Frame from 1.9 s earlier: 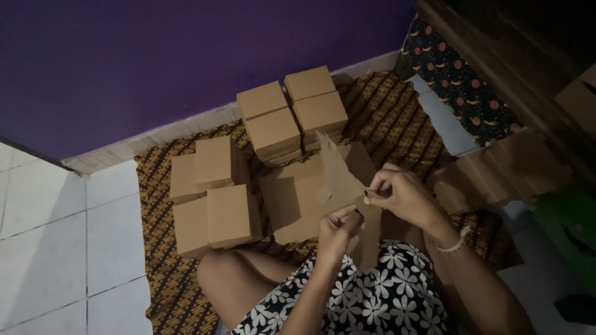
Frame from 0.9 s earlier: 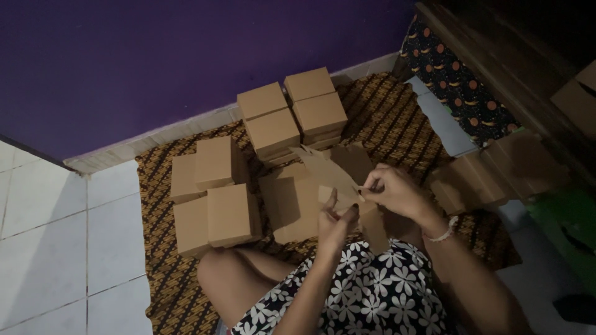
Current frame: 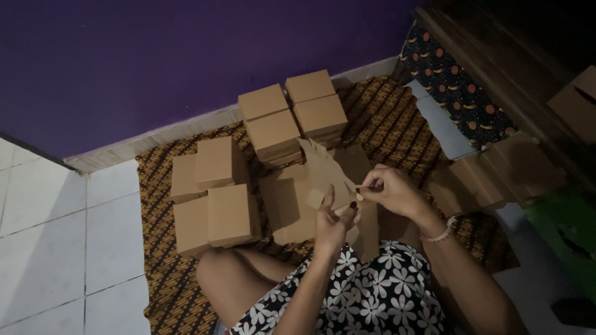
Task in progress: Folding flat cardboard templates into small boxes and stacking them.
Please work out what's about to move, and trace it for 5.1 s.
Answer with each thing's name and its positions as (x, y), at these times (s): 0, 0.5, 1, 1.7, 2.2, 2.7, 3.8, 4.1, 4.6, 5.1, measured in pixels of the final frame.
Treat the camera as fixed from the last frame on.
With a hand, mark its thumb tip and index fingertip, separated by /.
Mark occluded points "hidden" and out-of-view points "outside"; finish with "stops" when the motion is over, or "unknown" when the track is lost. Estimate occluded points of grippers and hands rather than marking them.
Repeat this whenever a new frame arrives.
brown cardboard box template: (339, 186) (337, 185) (336, 186) (334, 195) (334, 203) (335, 198) (335, 172) (334, 178) (352, 174) (349, 175)
left hand: (355, 207)/(331, 193) (353, 205)/(350, 192) (352, 209)/(347, 197) (339, 211)/(335, 204) (343, 216)/(333, 205) (338, 201)/(323, 193) (282, 180)/(297, 162) (331, 184)/(332, 196) (325, 177)/(294, 174) (343, 194)/(321, 178)
right hand: (361, 196)/(365, 190) (359, 199)/(363, 192) (355, 201)/(359, 199) (355, 225)/(353, 208) (360, 229)/(355, 217) (415, 205)/(417, 182) (379, 169)/(385, 165) (370, 176)/(369, 175) (373, 178)/(358, 179) (361, 183)/(356, 183)

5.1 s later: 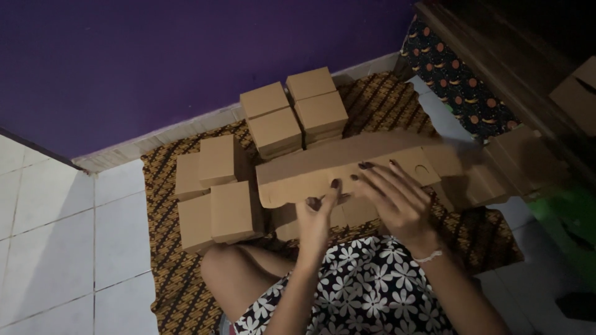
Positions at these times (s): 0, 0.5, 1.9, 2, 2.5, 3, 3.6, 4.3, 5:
brown cardboard box template: (349, 171) (321, 183) (329, 204) (329, 204) (323, 207) (320, 207) (316, 202) (313, 200) (312, 190)
left hand: (344, 190)/(322, 175) (333, 192)/(328, 192) (351, 238)/(349, 228) (351, 235)/(348, 223) (346, 232)/(345, 222) (340, 229)/(340, 222) (335, 224)/(335, 216) (321, 222)/(324, 218) (282, 185)/(288, 182)
right hand: (361, 178)/(356, 179) (385, 174)/(380, 170) (375, 196)/(378, 184) (373, 190)/(374, 188) (361, 182)/(360, 180) (355, 187)/(356, 183) (352, 190)/(352, 190) (349, 203)/(326, 187) (337, 262)/(327, 248)

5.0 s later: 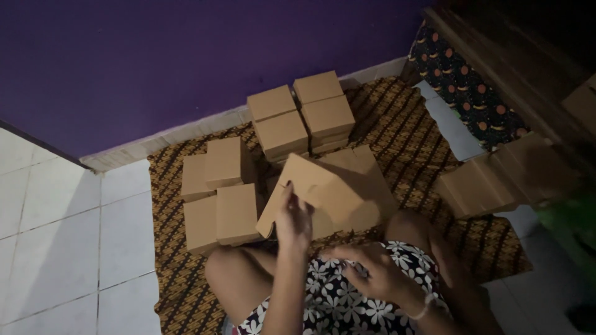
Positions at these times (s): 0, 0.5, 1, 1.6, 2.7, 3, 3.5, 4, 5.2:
brown cardboard box template: (319, 194) (325, 191) (326, 209) (360, 184) (311, 206) (313, 209) (328, 213) (328, 205) (327, 206)
left hand: (288, 187)/(294, 185) (274, 204)/(276, 193) (275, 224)/(292, 229) (336, 207)/(349, 207) (308, 226)/(300, 223) (312, 230)/(305, 220) (343, 224)/(333, 212) (341, 217)/(345, 213) (330, 204)/(330, 220)
right hand: (343, 266)/(333, 252) (366, 211)/(371, 201) (364, 190)/(370, 180) (346, 207)/(343, 208) (350, 220)/(354, 195) (353, 212)/(343, 209) (348, 202)/(346, 203) (344, 186)/(347, 190) (342, 197)/(347, 200)

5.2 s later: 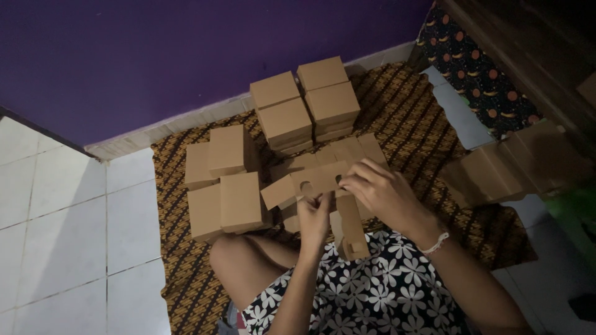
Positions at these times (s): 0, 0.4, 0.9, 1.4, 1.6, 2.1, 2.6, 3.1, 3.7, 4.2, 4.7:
brown cardboard box template: (330, 194) (328, 193) (328, 192) (328, 192) (328, 191) (320, 191) (318, 192) (317, 191) (334, 198) stops
left hand: (333, 191)/(333, 208) (330, 185)/(332, 208) (329, 190)/(328, 207) (331, 193)/(317, 179) (336, 190)/(317, 179) (330, 193)/(318, 183) (346, 213)/(343, 204) (343, 217)/(339, 224) (358, 220)/(352, 209) (306, 197)/(309, 199) (295, 205)/(293, 200)
right hand: (345, 185)/(350, 187) (344, 181)/(347, 183) (341, 183)/(345, 183) (346, 183)/(346, 185) (347, 182)/(343, 181) (367, 199)/(341, 197) (334, 217)/(331, 205) (340, 211)/(332, 199) (352, 194)/(346, 194) (357, 188)/(348, 190) (362, 195)/(351, 184)

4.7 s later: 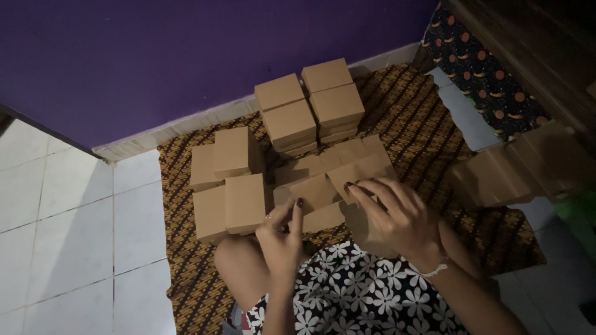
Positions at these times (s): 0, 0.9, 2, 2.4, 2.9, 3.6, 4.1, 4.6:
brown cardboard box template: (341, 197) (335, 203) (334, 203) (334, 203) (336, 204) (340, 211) (337, 207) (334, 206)
left hand: (298, 206)/(296, 201) (333, 217)/(331, 205) (334, 217)/(330, 206) (332, 216)/(330, 207) (335, 215)/(332, 204) (335, 225)/(332, 208) (336, 217)/(333, 207) (333, 219)/(334, 207)
right hand: (365, 196)/(355, 186) (354, 203)/(353, 190) (350, 206)/(349, 196) stops

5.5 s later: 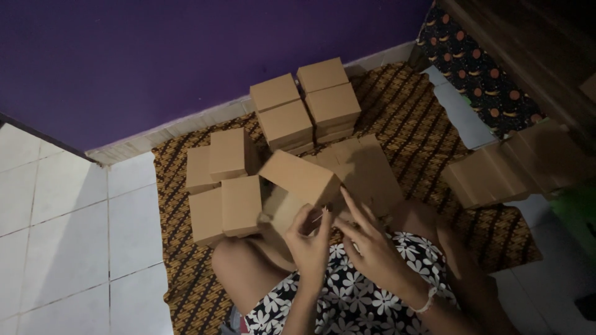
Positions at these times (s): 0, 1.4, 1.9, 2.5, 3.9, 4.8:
brown cardboard box template: (302, 195) (330, 204) (320, 213) (322, 203) (320, 207) (324, 186)
left hand: (329, 214)/(323, 205) (324, 202)/(336, 212) (319, 199)/(328, 202) (309, 194)/(316, 195) (345, 206)/(333, 190) (343, 195)/(348, 191)
right hand: (346, 242)/(329, 217) (354, 231)/(358, 184) (357, 236)/(354, 199) (361, 223)/(348, 209) (353, 189)/(352, 184) (349, 186)/(351, 184)

